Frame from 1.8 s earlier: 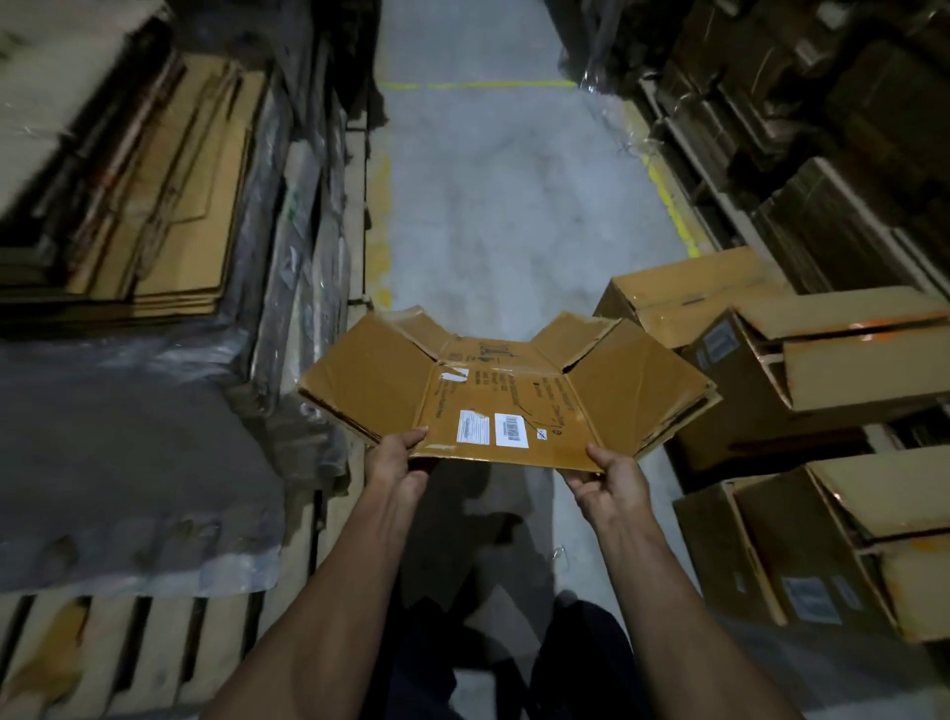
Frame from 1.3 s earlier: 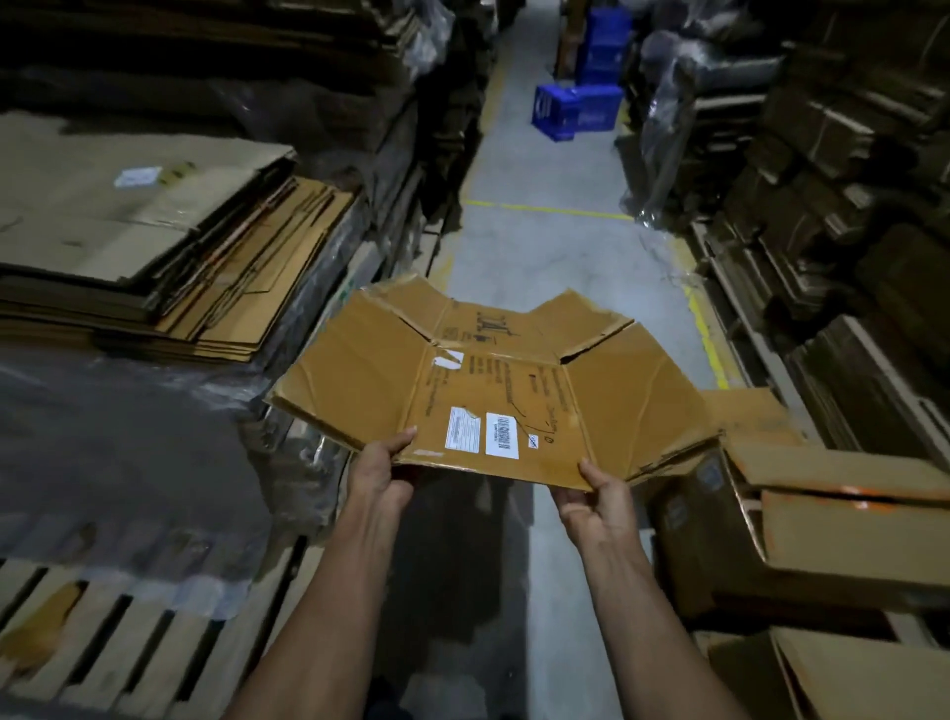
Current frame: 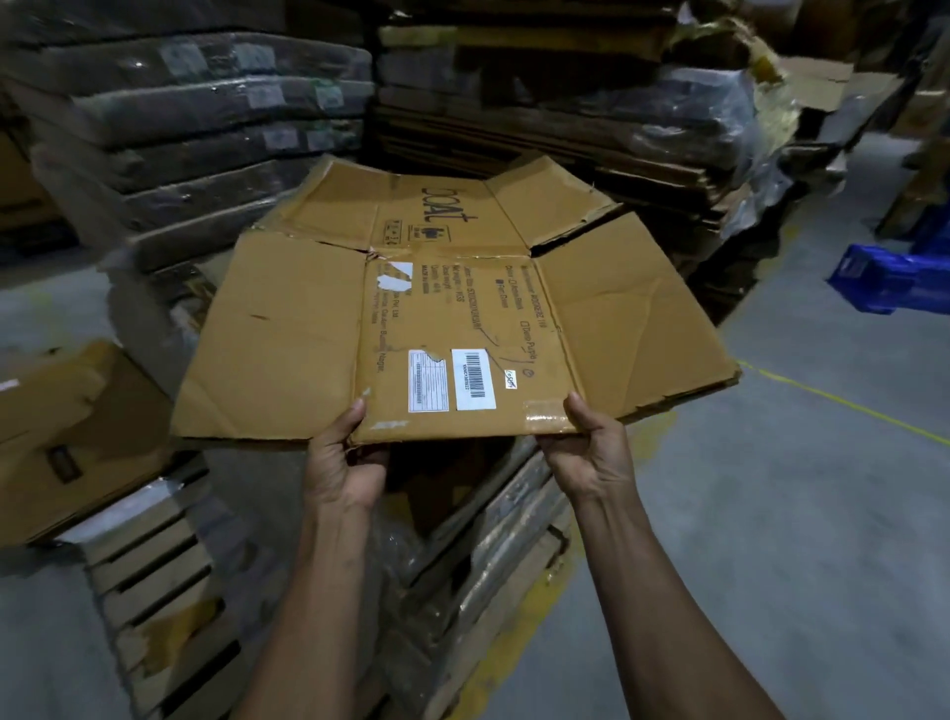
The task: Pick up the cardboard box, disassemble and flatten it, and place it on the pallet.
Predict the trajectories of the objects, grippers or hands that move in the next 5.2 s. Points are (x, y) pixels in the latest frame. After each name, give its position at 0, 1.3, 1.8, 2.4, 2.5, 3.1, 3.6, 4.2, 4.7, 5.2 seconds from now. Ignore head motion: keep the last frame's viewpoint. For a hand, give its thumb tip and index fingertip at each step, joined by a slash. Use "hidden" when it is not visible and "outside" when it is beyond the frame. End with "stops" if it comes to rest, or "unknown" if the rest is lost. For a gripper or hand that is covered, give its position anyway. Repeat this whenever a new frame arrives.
flattened brown boAt cardboard box: (450, 290) (436, 264) (427, 268) (425, 275) (425, 275) (425, 275) hidden hidden hidden hidden
left hand: (374, 407)/(374, 374) (438, 361)/(439, 372) (444, 371)/(425, 339) (505, 375)/(497, 364) (517, 387)/(512, 381) (680, 555)/(668, 543) outside unknown
right hand: (561, 398)/(554, 378) (508, 325)/(528, 301) (483, 343)/(467, 325) (545, 369)/(545, 355) (566, 387)/(571, 376) (764, 633)/(819, 671) outside unknown

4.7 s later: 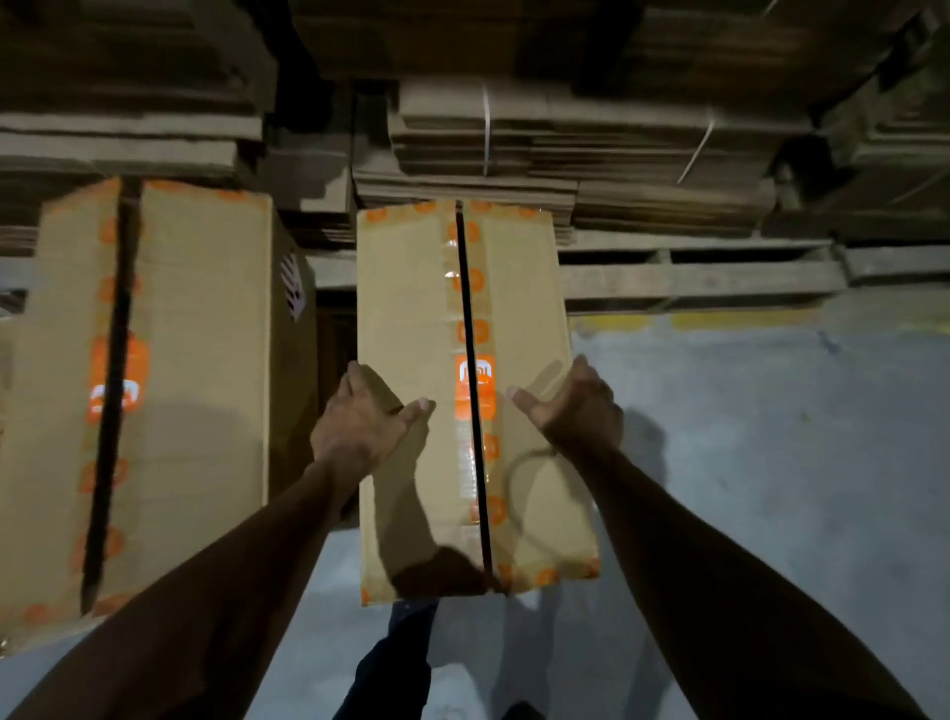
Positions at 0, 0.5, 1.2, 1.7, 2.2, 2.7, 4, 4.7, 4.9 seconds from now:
cardboard box with orange Mi tape: (472, 398) (472, 400) (524, 593) outside outside outside outside outside outside
left hand: (429, 396)/(353, 360) (431, 399)/(366, 380) (521, 687)/(397, 642) outside outside outside outside outside outside
right hand: (504, 391)/(569, 370) (501, 393)/(566, 373) (612, 644)/(674, 584) outside outside outside outside outside outside

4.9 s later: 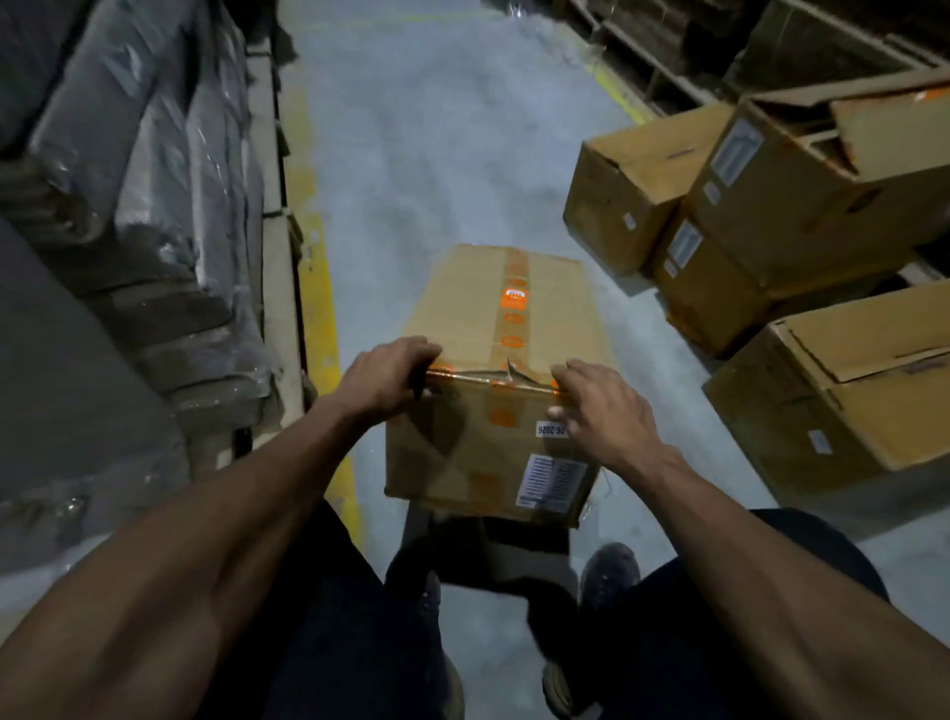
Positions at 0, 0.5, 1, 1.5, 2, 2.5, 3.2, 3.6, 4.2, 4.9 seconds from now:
cardboard box with orange Mi tape: (502, 379) (520, 403) (530, 327) (535, 312) (526, 374) (526, 389) (518, 393) (518, 348) (496, 371) (503, 363)
left hand: (423, 391)/(437, 348) (432, 299)/(437, 257) (474, 465)/(479, 340) (460, 407)/(476, 305) (476, 336)/(455, 271) (485, 294)/(457, 249) (460, 424)/(415, 415) (455, 361)/(414, 376) (456, 409)/(415, 381) (517, 399)/(488, 392)
right hand: (551, 409)/(554, 367) (599, 307)/(604, 268) (585, 262)/(605, 197) (561, 424)/(605, 324) (585, 337)/(619, 289) (583, 292)/(624, 252) (554, 428)/(610, 419) (560, 375)/(606, 377) (535, 411)/(568, 383) (542, 408)/(564, 378)

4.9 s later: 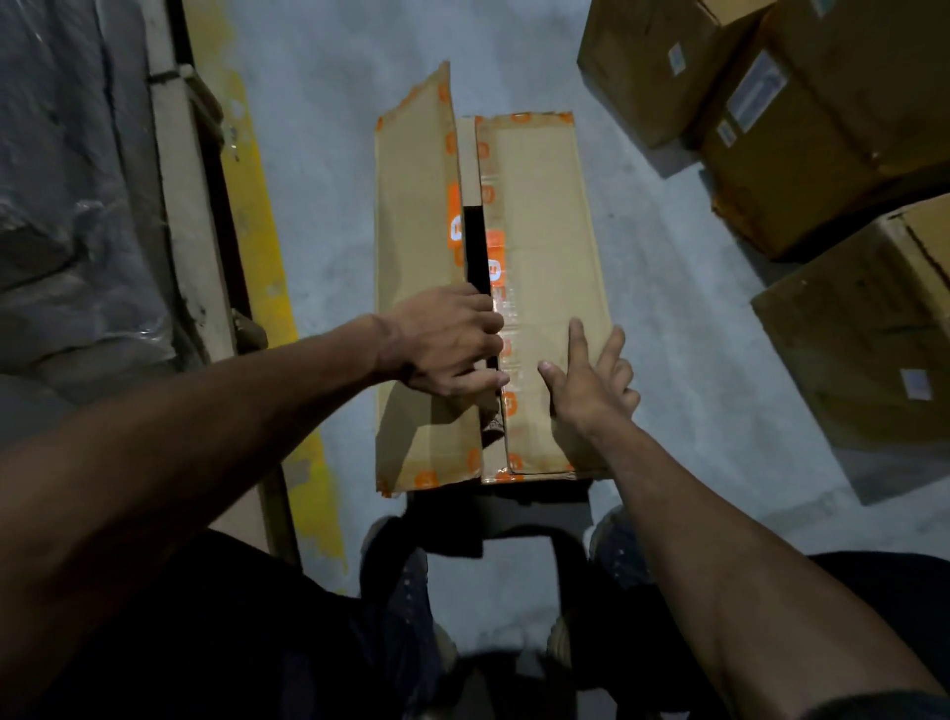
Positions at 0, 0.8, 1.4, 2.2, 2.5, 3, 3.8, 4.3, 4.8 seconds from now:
cardboard box with orange Mi tape: (490, 304) (455, 308) (473, 330) (472, 333) (484, 337) (488, 336) (481, 285) (483, 293) (477, 301)
left hand: (510, 370)/(468, 355) (406, 395)/(376, 354) (378, 396)/(366, 402) (380, 373)/(365, 393) (384, 375)/(366, 395) (387, 374)/(368, 393) (383, 316)/(352, 323) (483, 365)/(459, 355) (516, 404)/(459, 441)
right hand: (547, 361)/(578, 317) (546, 362)/(578, 320) (541, 390)/(574, 349) (492, 393)/(541, 388) (573, 359)/(613, 356) (595, 362)/(628, 380) (598, 320)/(607, 330) (629, 381)/(632, 389) (618, 391)/(615, 401)

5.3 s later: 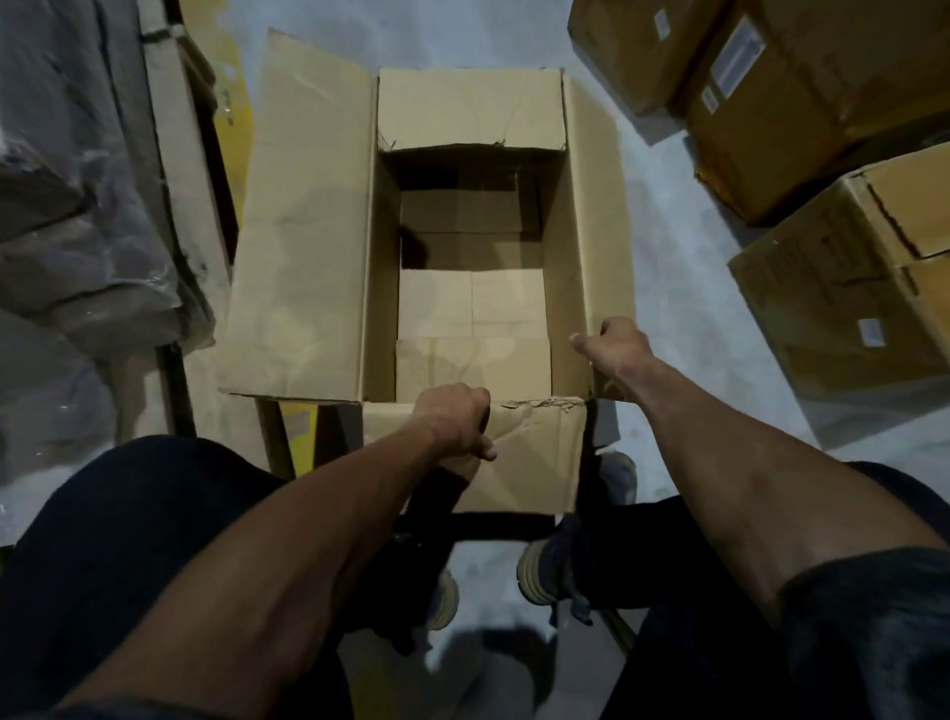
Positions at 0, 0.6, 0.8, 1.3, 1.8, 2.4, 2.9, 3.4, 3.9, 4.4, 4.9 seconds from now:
cardboard box with orange Mi tape: (472, 275) (465, 286) (457, 310) (460, 319) (462, 317) (460, 273) (461, 293) (462, 299) (457, 302) (456, 312) (461, 276)
left hand: (498, 453)/(474, 419) (461, 446)/(465, 440) (467, 489)/(459, 475) (495, 360)/(469, 365) (442, 166)/(454, 172) (445, 34)/(456, 47) (469, 145)/(454, 120) (457, 146)/(451, 117) (381, 265)/(346, 209) (360, 330)/(343, 327) (331, 299)/(322, 296)
right hand: (571, 333)/(598, 335) (582, 388)/(591, 369) (578, 417)/(585, 397) (567, 327)/(591, 305) (550, 260)/(577, 236) (553, 261)/(574, 233) (552, 261)/(571, 236) (552, 264)/(573, 238) (550, 262)/(578, 236) (561, 329)/(575, 315) (599, 282)/(614, 271)

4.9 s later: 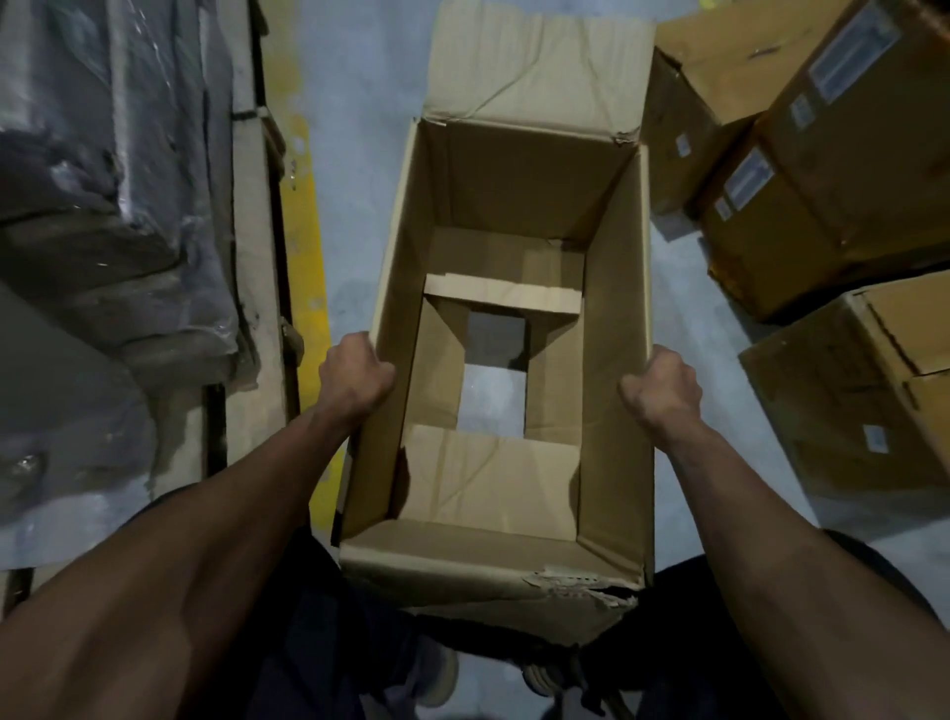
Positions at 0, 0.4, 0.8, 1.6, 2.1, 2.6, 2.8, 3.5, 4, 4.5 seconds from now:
cardboard box with orange Mi tape: (502, 356) (528, 354) (560, 348) (528, 337) (548, 328) (552, 331) (553, 327) (628, 345) (695, 391) (653, 327)
left hand: (385, 365)/(377, 362) (381, 353)/(359, 339) (559, 468)/(552, 442) (537, 500)/(508, 498) (532, 382)/(520, 374) (424, 300)/(374, 249) (416, 288)/(389, 257) (487, 385)/(490, 318) (649, 504)/(586, 399) (560, 408)/(561, 362)
right hand: (626, 374)/(638, 365) (682, 379)/(693, 369) (710, 369)/(711, 359) (683, 346)/(687, 330) (688, 347)/(688, 332) (711, 364)/(704, 346) (711, 361)/(708, 341) (751, 337)/(763, 320) (778, 319)/(786, 315) (731, 236)/(739, 243)

